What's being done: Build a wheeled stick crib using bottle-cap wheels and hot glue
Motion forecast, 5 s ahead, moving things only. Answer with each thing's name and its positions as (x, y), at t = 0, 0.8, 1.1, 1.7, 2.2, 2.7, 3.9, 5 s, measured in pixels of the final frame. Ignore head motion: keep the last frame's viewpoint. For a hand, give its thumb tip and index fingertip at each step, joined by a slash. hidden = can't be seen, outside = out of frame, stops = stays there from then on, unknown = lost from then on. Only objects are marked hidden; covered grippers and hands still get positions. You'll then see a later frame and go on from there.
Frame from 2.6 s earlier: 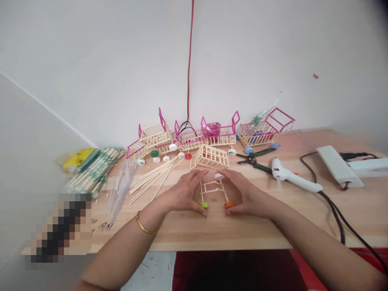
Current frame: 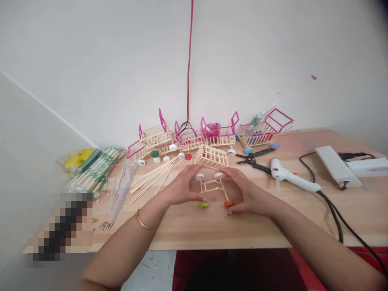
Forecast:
left hand: (208, 204)/(206, 165) (208, 187)/(207, 180) (212, 193)/(209, 180) (213, 194)/(212, 188) (212, 193)/(212, 189) (212, 193)/(213, 190) (215, 196)/(215, 182) (215, 196)/(214, 182)
right hand: (228, 211)/(219, 170) (226, 207)/(219, 172) (225, 193)/(219, 176) (229, 185)/(225, 186) (227, 189)/(218, 188) (225, 189)/(218, 190) (227, 189)/(217, 180) (227, 187)/(215, 180)

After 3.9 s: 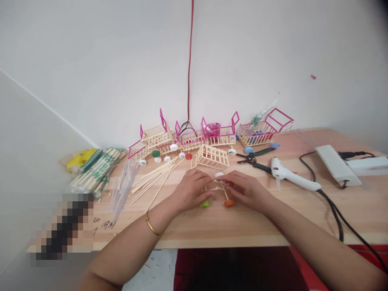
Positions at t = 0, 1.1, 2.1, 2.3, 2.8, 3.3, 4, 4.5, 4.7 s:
left hand: (216, 195)/(216, 181) (216, 195)/(215, 181) (214, 192)/(220, 186) (213, 191)/(219, 186) (205, 178)/(198, 188) (203, 177)/(204, 177) (216, 194)/(213, 185) (217, 197)/(219, 187) (216, 196)/(220, 187)
right hand: (228, 188)/(217, 179) (227, 186)/(216, 179) (226, 190)/(217, 186) (226, 190)/(218, 188) (227, 187)/(221, 184) (229, 182)/(223, 182) (229, 183)/(224, 183) (226, 190)/(217, 187) (225, 193)/(215, 185)

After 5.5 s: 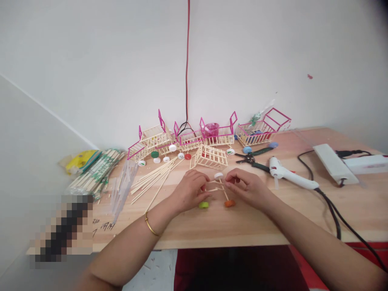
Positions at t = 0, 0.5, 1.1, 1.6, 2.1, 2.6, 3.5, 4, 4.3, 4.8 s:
left hand: (213, 194)/(205, 191) (213, 195)/(212, 189) (213, 196)/(214, 190) (213, 194)/(213, 191) (213, 193)/(213, 191) (214, 194)/(214, 189) (204, 182)/(200, 180) (208, 192)/(205, 187) (196, 172)/(193, 182) (198, 174)/(201, 165)
right hand: (227, 183)/(228, 184) (225, 188)/(224, 186) (225, 190)/(219, 189) (223, 191)/(219, 192) (223, 191)/(219, 193) (224, 191)/(219, 192) (225, 190)/(220, 189) (225, 191)/(221, 191) (227, 183)/(224, 184) (229, 176)/(226, 171)

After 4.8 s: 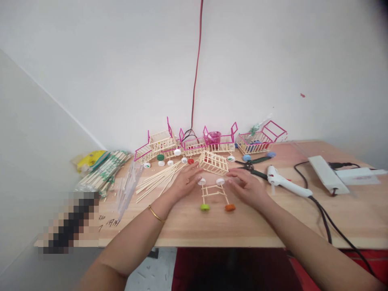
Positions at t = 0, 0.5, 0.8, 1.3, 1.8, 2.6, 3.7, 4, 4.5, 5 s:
plain wooden stick crib frame: (213, 162) (213, 159) (214, 157) (212, 161) (215, 164) (218, 167) (205, 164) (204, 165) (210, 164) (210, 164)
left hand: (201, 177)/(203, 169) (201, 177)/(203, 167) (198, 174)/(197, 163) (200, 177)/(196, 162) (201, 178)/(197, 167) (205, 183)/(204, 171) (197, 175)/(191, 157) (195, 174)/(192, 167) (195, 175)/(195, 167) (191, 168)/(188, 173)
right hand: (230, 180)/(227, 175) (229, 180)/(227, 172) (232, 180)/(232, 169) (231, 181)/(229, 167) (230, 182)/(233, 161) (233, 180)/(238, 173) (231, 179)/(233, 168) stops

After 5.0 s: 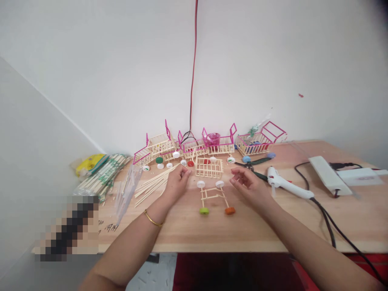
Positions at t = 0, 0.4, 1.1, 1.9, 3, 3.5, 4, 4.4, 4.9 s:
left hand: (190, 171)/(187, 176) (191, 170)/(185, 180) (209, 191)/(206, 190) (217, 200)/(218, 193) (215, 192)/(217, 190) stops
right hand: (231, 179)/(232, 173) (231, 179)/(231, 174) (227, 188)/(226, 190) (224, 196)/(220, 196) (223, 197)/(221, 198) (224, 191)/(220, 190) (221, 192)/(217, 189) stops

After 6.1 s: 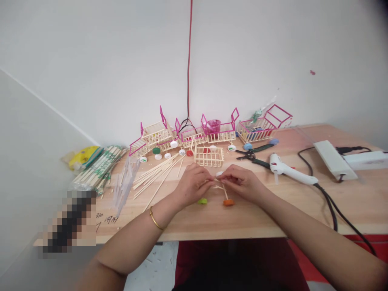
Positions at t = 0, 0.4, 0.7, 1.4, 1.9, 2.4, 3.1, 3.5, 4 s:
left hand: (215, 183)/(214, 181) (218, 190)/(216, 185) (219, 189)/(218, 187) (219, 187)/(217, 188) (215, 181)/(211, 181) (203, 168)/(194, 181) (209, 175)/(207, 177) (211, 178)/(211, 176) (212, 179)/(214, 177)
right hand: (222, 181)/(219, 179) (222, 189)/(220, 188) (222, 189)/(220, 190) (221, 187)/(219, 189) (222, 187)/(220, 189) (225, 182)/(223, 184) (228, 173)/(226, 176) (227, 174)/(224, 176) (225, 178)/(220, 177)

